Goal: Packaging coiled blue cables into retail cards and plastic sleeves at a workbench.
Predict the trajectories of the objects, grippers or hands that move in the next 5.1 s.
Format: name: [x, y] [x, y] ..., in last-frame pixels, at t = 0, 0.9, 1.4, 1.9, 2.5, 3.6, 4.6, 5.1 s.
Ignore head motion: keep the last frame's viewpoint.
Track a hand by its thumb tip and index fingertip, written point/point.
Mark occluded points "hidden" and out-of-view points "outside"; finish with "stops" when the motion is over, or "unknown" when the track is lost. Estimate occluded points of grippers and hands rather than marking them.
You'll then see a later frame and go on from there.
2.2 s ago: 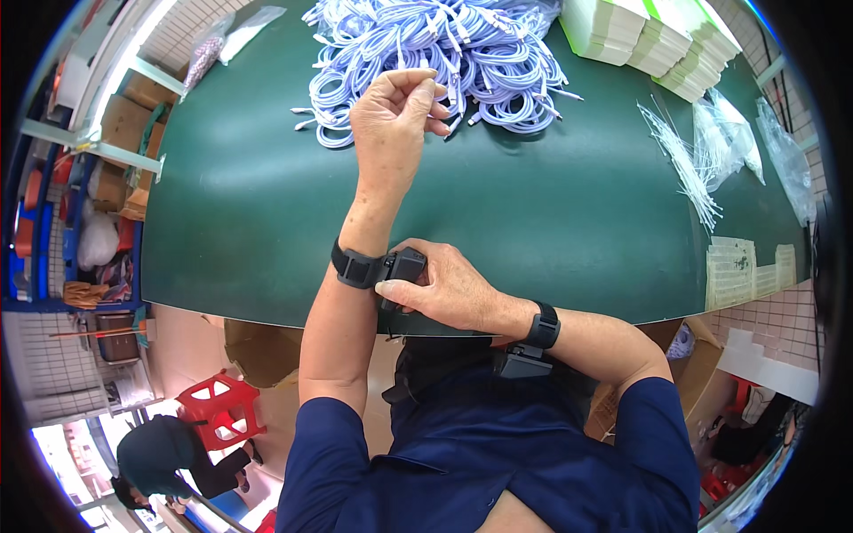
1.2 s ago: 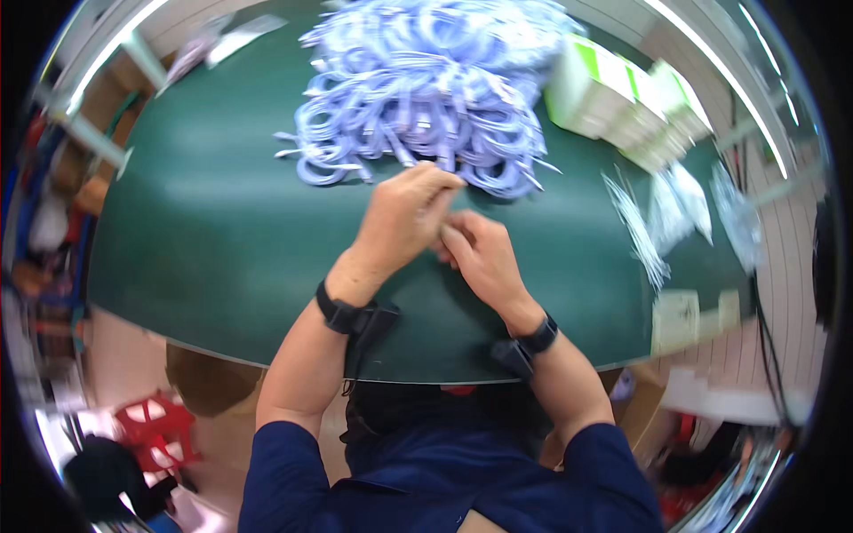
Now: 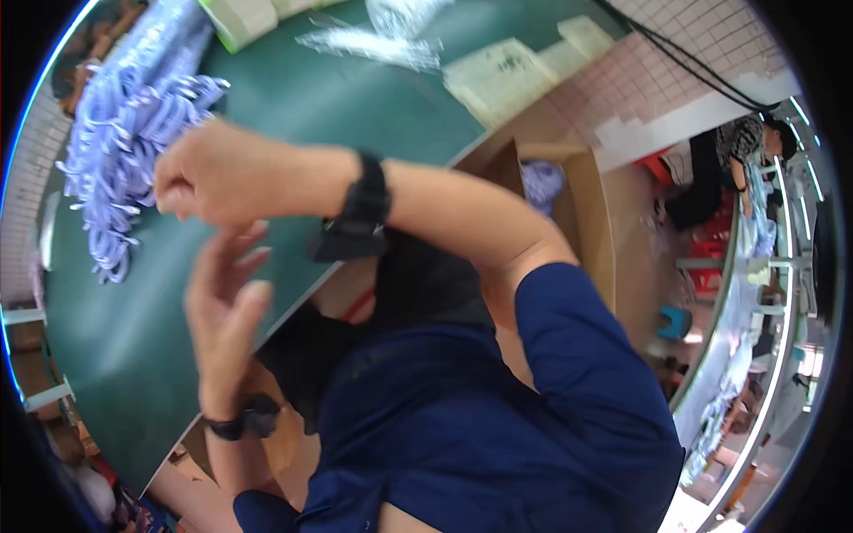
left hand: [256, 277]/[241, 223] outside/[418, 523] unknown
right hand: [173, 198]/[173, 197] [725, 389]/[735, 368] [628, 426]/[626, 390] [292, 461]/[225, 347] outside [262, 98]/[259, 102] [258, 131]/[257, 140] [259, 131]/[257, 139]

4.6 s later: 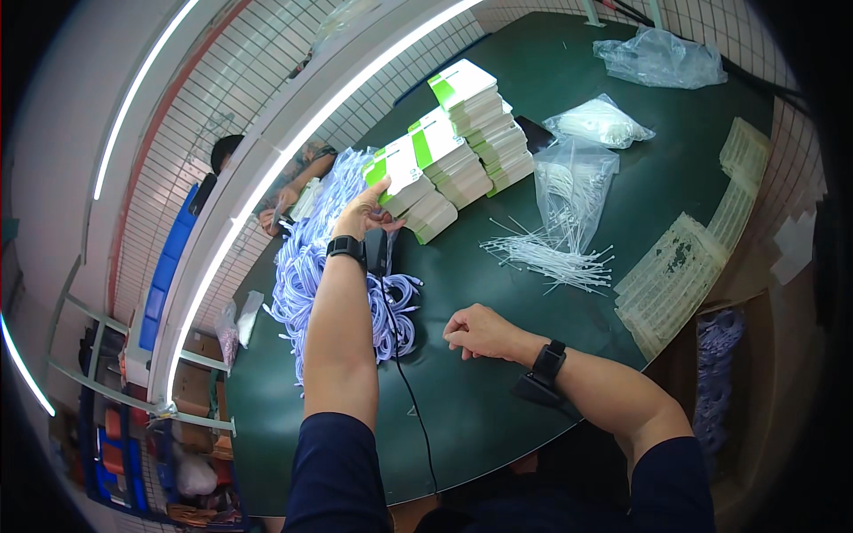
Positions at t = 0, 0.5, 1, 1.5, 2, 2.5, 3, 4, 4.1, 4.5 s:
stack of green and white retail cards: [401, 179] [403, 178] [401, 175] [398, 169] [363, 182] [423, 427] [396, 429] [414, 402] [413, 398] [406, 404]
single green and white retail card: [396, 169] [397, 169] [395, 164] [393, 159] [362, 172] [425, 430] [420, 418] [413, 399] [411, 395] [405, 400]
left hand: [389, 177]/[386, 190] [390, 180]/[387, 189] [383, 173]/[383, 186] [386, 165]/[394, 174] [352, 185]/[358, 187] [389, 445]/[396, 423] [391, 451]/[359, 423] [383, 407]/[369, 391] [383, 404]/[366, 389] [358, 426]/[332, 406]
right hand: [450, 338]/[450, 341] [450, 338]/[450, 340] [449, 339]/[450, 341] [449, 340]/[449, 341] [452, 337]/[454, 340] [431, 346]/[420, 346] [434, 432]/[396, 395] [420, 376]/[437, 366] [422, 373]/[440, 363] [447, 377]/[449, 338]

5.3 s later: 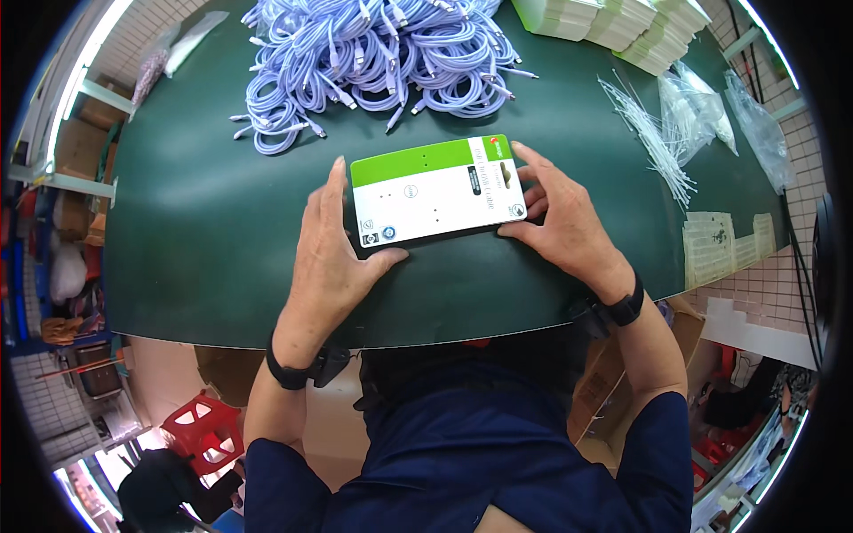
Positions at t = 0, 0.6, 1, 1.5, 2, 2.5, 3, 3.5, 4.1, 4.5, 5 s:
stack of green and white retail cards: [437, 193] [454, 174] stops
single green and white retail card: [437, 189] [454, 184] [428, 144] [249, 202] [324, 184] [413, 170] [471, 180] [483, 160] stops
left hand: [394, 255]/[339, 160] [421, 256]/[424, 138] [406, 243]/[371, 119] [174, 244]/[304, 177] unknown
right hand: [507, 232]/[515, 143] [537, 131]/[528, 94] [532, 119]/[522, 113] [542, 120]/[532, 114] [543, 120]/[533, 111] [534, 122]/[524, 116] [530, 120]/[521, 116] [532, 122]/[524, 120] [515, 133]/[512, 125] [547, 123]/[548, 109] [717, 139]/[715, 147]

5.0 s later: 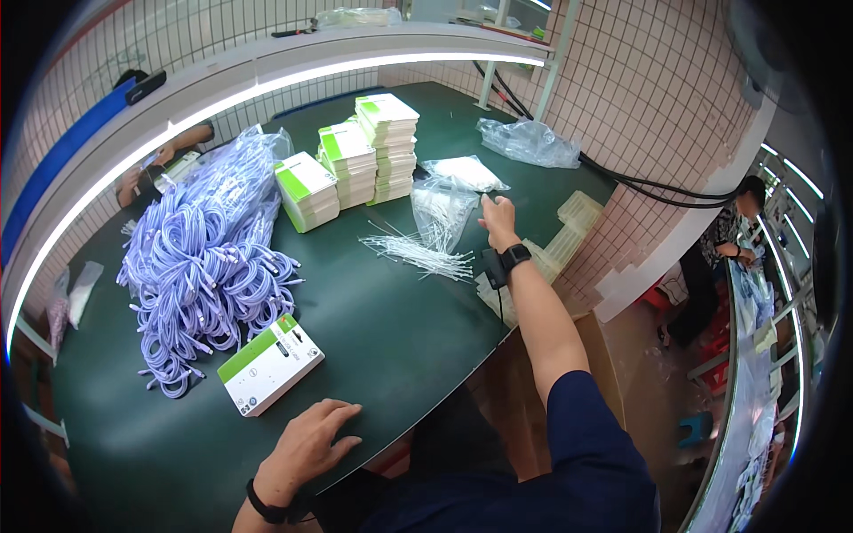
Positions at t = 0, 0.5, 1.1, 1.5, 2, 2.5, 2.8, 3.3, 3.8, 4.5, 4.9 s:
clear plastic zip bag: [443, 215] [436, 215] [414, 216] [396, 218] [381, 192] [403, 175] [397, 183] [361, 265] [391, 296] [500, 142] [500, 142]
bunch of white zip ties: [440, 216] [440, 216] [416, 226] [399, 250] [401, 258] stops
left hand: [356, 442]/[355, 408] [364, 420]/[366, 393] [368, 403]/[370, 378] [368, 398]/[370, 374] [368, 394]/[366, 370] [369, 393]/[367, 366] [365, 378]/[358, 340] [364, 327]/[338, 287] [402, 383]/[398, 352] [388, 402]/[391, 381] [392, 409]/[392, 387]
right hand: [483, 195]/[490, 199] [468, 196]/[479, 200] [463, 187]/[459, 186] [442, 177]/[438, 176] [438, 162]/[432, 160] [475, 157]/[470, 156] [478, 162]/[472, 159] [445, 221]/[430, 211] [422, 340]/[408, 338] [511, 141]/[504, 143] [515, 182]/[510, 180]

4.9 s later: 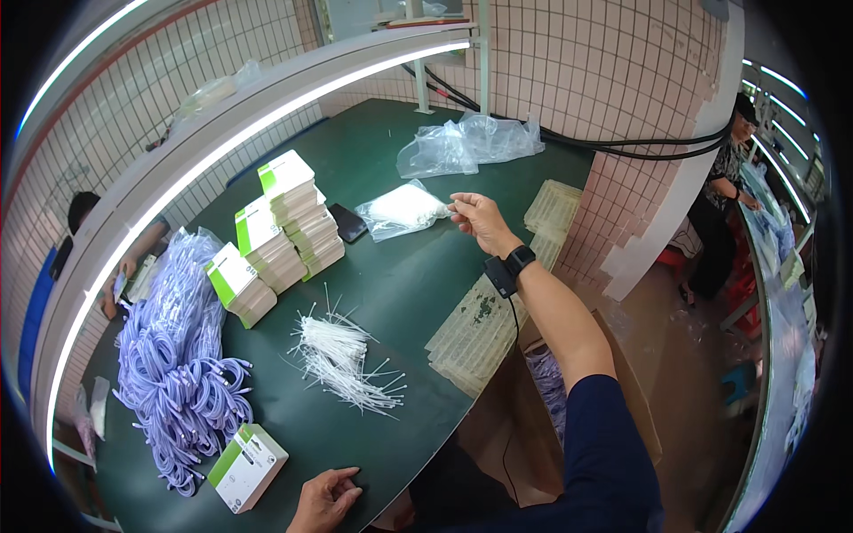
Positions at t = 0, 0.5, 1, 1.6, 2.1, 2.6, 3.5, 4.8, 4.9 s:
bunch of white zip ties: [335, 344] [335, 344] [326, 337] [313, 366] [351, 343] stops
left hand: [358, 491]/[355, 470] [370, 486]/[362, 457] [393, 433]/[378, 402] [385, 426]/[369, 394] [389, 447]/[383, 421] outside [382, 518]/[382, 508] [189, 514]/[179, 501] [165, 487]/[158, 473]
right hand: [453, 201]/[449, 198] [379, 301]/[376, 293] [324, 328]/[313, 305] [315, 360]/[296, 347] [326, 321]/[312, 304] [298, 485]/[293, 479] [305, 492]/[299, 493] [246, 526]/[238, 525] [236, 520]/[230, 520]

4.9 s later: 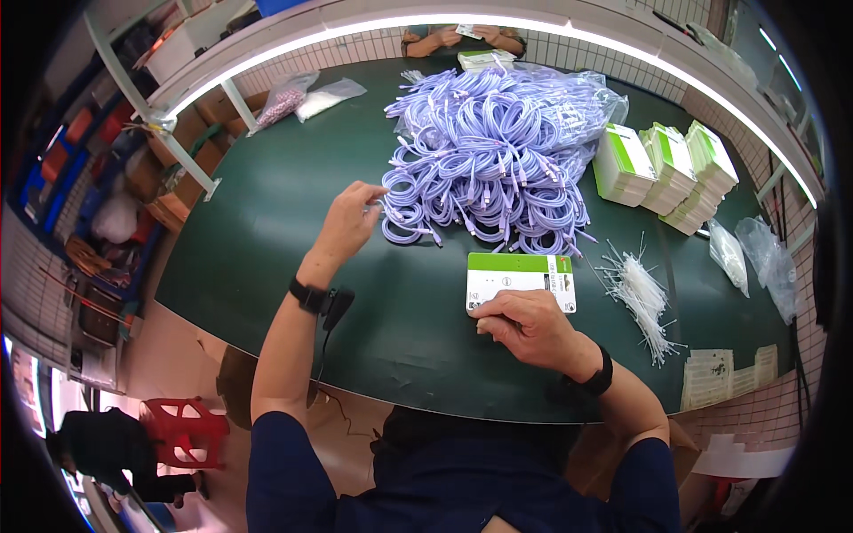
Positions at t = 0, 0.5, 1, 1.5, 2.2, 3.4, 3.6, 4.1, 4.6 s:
coiled blue cable: hidden [407, 184] [454, 180] [560, 250] [570, 253] [564, 244] [587, 233] [528, 276] [517, 318]
left hand: [376, 211]/[387, 194] [381, 193]/[389, 187] [427, 170]/[445, 173] [528, 225]/[552, 235] [551, 251]/[569, 251] [551, 293]/[573, 279] [539, 300]/[551, 279] [505, 234]/[523, 228] [529, 310]/[539, 281]
right hand: [483, 324]/[477, 318] [511, 295]/[504, 291] [504, 297]/[490, 297] [574, 270]/[532, 269] [589, 266]/[541, 264] [586, 257]/[568, 238] [613, 246]/[595, 224] [558, 259]/[532, 271] [533, 310]/[537, 338]

